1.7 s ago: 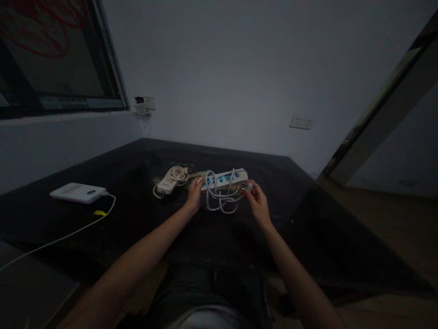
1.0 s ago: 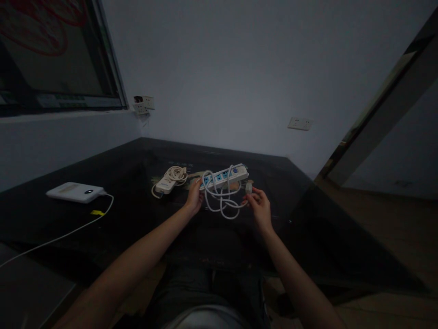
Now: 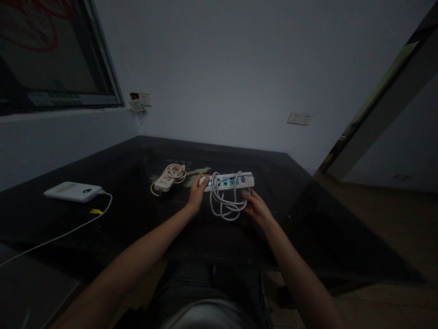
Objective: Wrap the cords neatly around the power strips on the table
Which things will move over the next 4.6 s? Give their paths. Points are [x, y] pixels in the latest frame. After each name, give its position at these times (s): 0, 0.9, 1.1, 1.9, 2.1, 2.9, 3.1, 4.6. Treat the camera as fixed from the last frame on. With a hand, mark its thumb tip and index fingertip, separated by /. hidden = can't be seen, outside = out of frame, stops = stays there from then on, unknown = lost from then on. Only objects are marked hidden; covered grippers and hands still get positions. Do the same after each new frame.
white power strip with blue sockets and cord: [227, 182] [223, 179] [221, 178] [211, 172] [210, 172] [196, 180] [189, 183] [189, 181]
left hand: [209, 179]/[210, 179] [204, 177]/[204, 178] [202, 177]/[203, 178] [196, 173]/[197, 174] [195, 172]/[196, 174] [188, 183]/[186, 180] [185, 190]/[182, 183] [187, 192]/[177, 182]
right hand: [242, 195]/[243, 190] [243, 191]/[241, 193] [246, 189]/[240, 193] [247, 191]/[249, 197] [247, 191]/[248, 197] [225, 180]/[226, 181] unknown

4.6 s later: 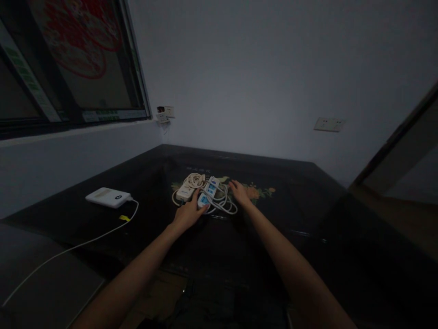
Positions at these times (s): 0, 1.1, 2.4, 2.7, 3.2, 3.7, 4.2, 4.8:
left hand: [207, 205]/[198, 192] [252, 208]/[250, 220] [253, 209]/[248, 221] [253, 209]/[248, 221] [252, 207]/[248, 220] stops
right hand: [230, 184]/[228, 182] [247, 202]/[237, 208] [252, 200]/[240, 210] [252, 200]/[240, 209] [250, 200]/[239, 208] stops

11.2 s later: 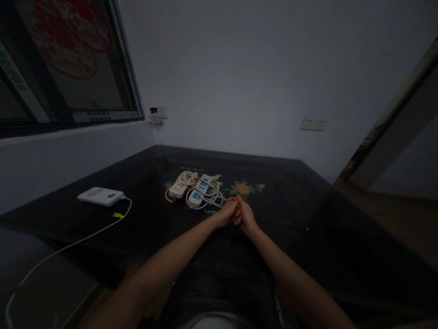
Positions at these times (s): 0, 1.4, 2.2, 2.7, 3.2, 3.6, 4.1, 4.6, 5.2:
white power strip with blue sockets and cord: [200, 190] [200, 190] [200, 190] [201, 187] [204, 188] [220, 200] [231, 209] stops
left hand: [240, 199]/[238, 211] [241, 198]/[238, 211] [197, 179]/[197, 184] [198, 187]/[196, 185] [205, 188]/[201, 185] [222, 201]/[221, 197] [225, 210]/[229, 202] [225, 206]/[231, 203] [247, 209]/[248, 209]
right hand: [237, 193]/[227, 200] [237, 193]/[227, 200] [221, 184]/[221, 185] [216, 183]/[220, 182] [218, 184]/[220, 183] [235, 198]/[237, 195] [259, 209]/[255, 210] [258, 210]/[255, 213] [259, 213]/[253, 212]

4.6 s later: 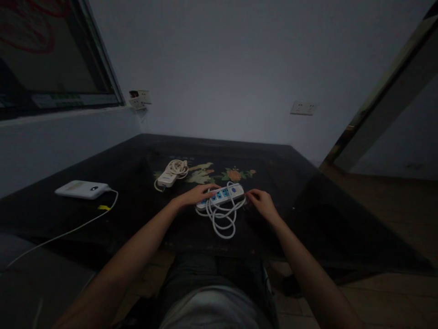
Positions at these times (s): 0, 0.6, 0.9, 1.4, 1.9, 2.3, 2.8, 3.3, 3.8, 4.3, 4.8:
left hand: [215, 192]/[221, 189] [237, 193]/[238, 193] [243, 201]/[240, 202] [241, 203]/[236, 206] [232, 181]/[230, 186] [234, 196]/[233, 191] [240, 211]/[241, 205] [206, 194]/[209, 194] [207, 200]/[213, 193] [209, 212]/[211, 199] [204, 209]/[206, 202]
right hand: [248, 194]/[245, 197] [248, 197]/[243, 196] [249, 202]/[240, 200] [251, 201]/[245, 199] [247, 203]/[242, 202] [247, 206]/[240, 205] [254, 192]/[244, 192] [252, 238]/[248, 227] [252, 243]/[249, 232] [263, 229]/[260, 221] [263, 221]/[260, 216]

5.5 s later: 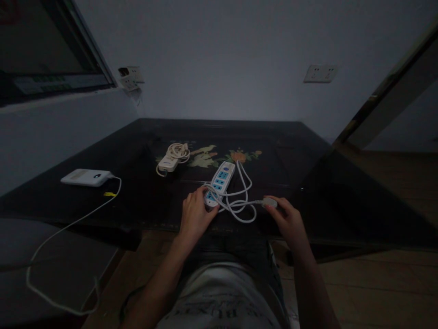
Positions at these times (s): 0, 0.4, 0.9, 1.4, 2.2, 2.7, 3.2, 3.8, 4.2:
left hand: [216, 205]/[209, 190] [219, 209]/[211, 191] [213, 204]/[211, 193] [227, 207]/[233, 205] [249, 214]/[251, 209] [248, 209]/[252, 201] [242, 211]/[245, 203] [233, 219]/[241, 213] [211, 193]/[217, 183]
right hand: [266, 204]/[264, 200] [264, 204]/[261, 199] [276, 206]/[270, 203] [273, 204]/[267, 200] [260, 202]/[264, 199] [256, 207]/[255, 202] [261, 203]/[258, 203] [255, 216]/[250, 213] [254, 217]/[249, 214]

